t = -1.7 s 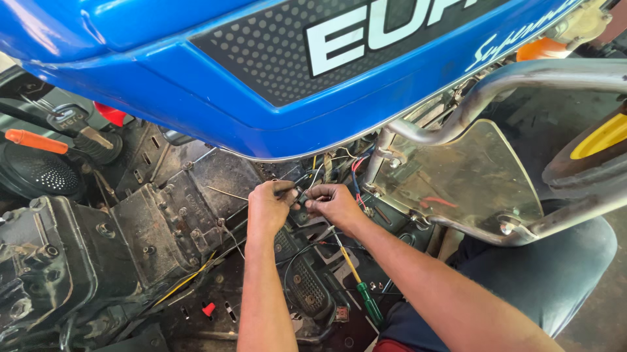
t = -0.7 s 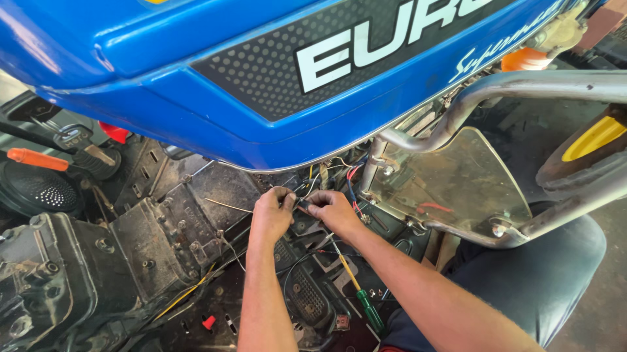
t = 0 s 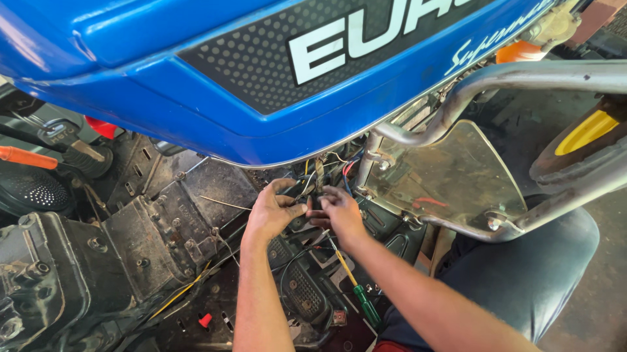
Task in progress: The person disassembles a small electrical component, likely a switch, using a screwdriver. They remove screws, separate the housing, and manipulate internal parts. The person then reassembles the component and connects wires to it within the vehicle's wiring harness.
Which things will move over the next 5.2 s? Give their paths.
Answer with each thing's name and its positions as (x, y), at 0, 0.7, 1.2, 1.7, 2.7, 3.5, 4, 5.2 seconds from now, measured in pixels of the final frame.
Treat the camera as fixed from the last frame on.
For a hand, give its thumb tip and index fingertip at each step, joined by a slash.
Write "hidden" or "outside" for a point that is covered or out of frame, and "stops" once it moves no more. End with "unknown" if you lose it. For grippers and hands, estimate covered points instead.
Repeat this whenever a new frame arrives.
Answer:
roll of black electrical tape: (312, 203) (304, 202) (304, 203) (309, 205) (299, 187) (313, 205) (312, 191) (301, 188)
left hand: (306, 210)/(292, 183) (292, 197)/(294, 190) (294, 192)/(292, 195) (289, 191)/(292, 189) (301, 203)/(298, 203) (295, 204)/(294, 198) (300, 199)/(292, 202) (303, 198)/(295, 201)
right hand: (323, 202)/(319, 192) (308, 205)/(304, 201) (311, 207)/(305, 204) (316, 209)/(309, 205) (324, 183)/(316, 171) (313, 209)/(321, 201) (321, 190)/(321, 183) (322, 192)/(321, 179)

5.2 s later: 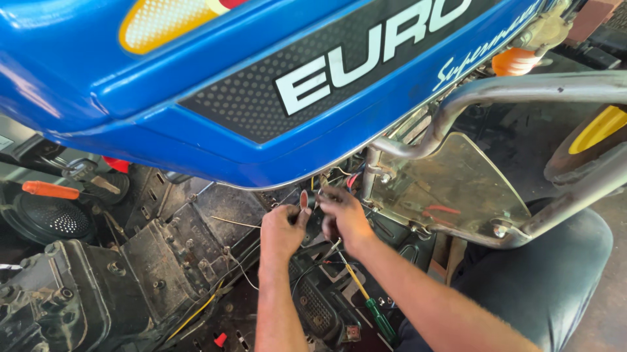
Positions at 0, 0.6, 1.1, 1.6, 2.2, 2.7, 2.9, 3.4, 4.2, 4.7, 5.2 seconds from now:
roll of black electrical tape: (306, 200) (325, 210) (312, 201) (320, 216) (318, 212) (316, 224) (314, 219) (313, 223) (322, 222) (349, 262) (367, 270)
left hand: (307, 210)/(300, 213) (309, 214)/(307, 208) (307, 213)/(303, 209) (311, 211)/(304, 215) (306, 214)/(307, 210) (309, 209)/(303, 215) (306, 206)/(298, 215) (298, 219)/(293, 218) (304, 218)/(301, 210) (298, 210)/(293, 211) (292, 221)/(292, 209)
right hand: (326, 203)/(324, 191) (321, 220)/(327, 199) (328, 207)/(328, 190) (316, 222)/(325, 198) (332, 205)/(331, 198) (313, 224)/(311, 218) (314, 221)/(323, 218) (308, 226)/(309, 224) (308, 209)/(314, 223) (336, 256)/(337, 249) (358, 290)/(365, 269)

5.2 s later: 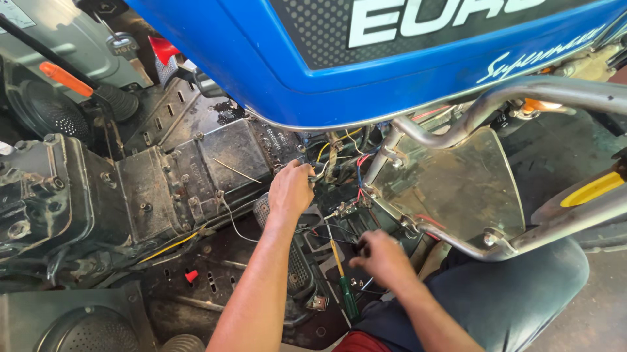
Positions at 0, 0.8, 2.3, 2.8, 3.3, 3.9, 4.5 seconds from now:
roll of black electrical tape: (362, 250) (376, 240) (373, 279) stops
black taped wiring harness: (312, 179) (305, 177) (292, 183) stops
thin grey wire: (234, 225) (234, 225) (234, 225) (263, 243) (261, 249) (270, 252) (274, 265)
left hand: (308, 184)/(311, 173) (309, 179)/(298, 185) (215, 191)/(209, 187) (238, 208)/(220, 210) (223, 209)/(233, 211) (242, 233)/(209, 221) (260, 263)/(246, 262)
right hand: (352, 265)/(363, 247) (373, 244)/(385, 232) (343, 252)/(348, 234) (322, 214)/(322, 207) (365, 255)/(365, 252) (365, 273)/(363, 259) (361, 273)/(360, 258)

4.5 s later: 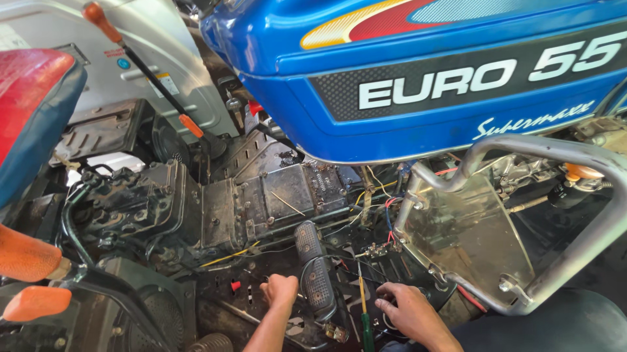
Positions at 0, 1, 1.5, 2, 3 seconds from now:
thin grey wire: (302, 284) (292, 266) (309, 268) (297, 271) (289, 267)
left hand: (290, 280)/(279, 277) (267, 236)/(268, 238) (289, 223)/(275, 232) (271, 219)/(270, 223) (259, 223)/(260, 223)
right hand: (376, 302)/(378, 289) (377, 308)/(378, 297) (378, 309)/(380, 297) (378, 309)/(380, 299) (369, 311)/(370, 300)

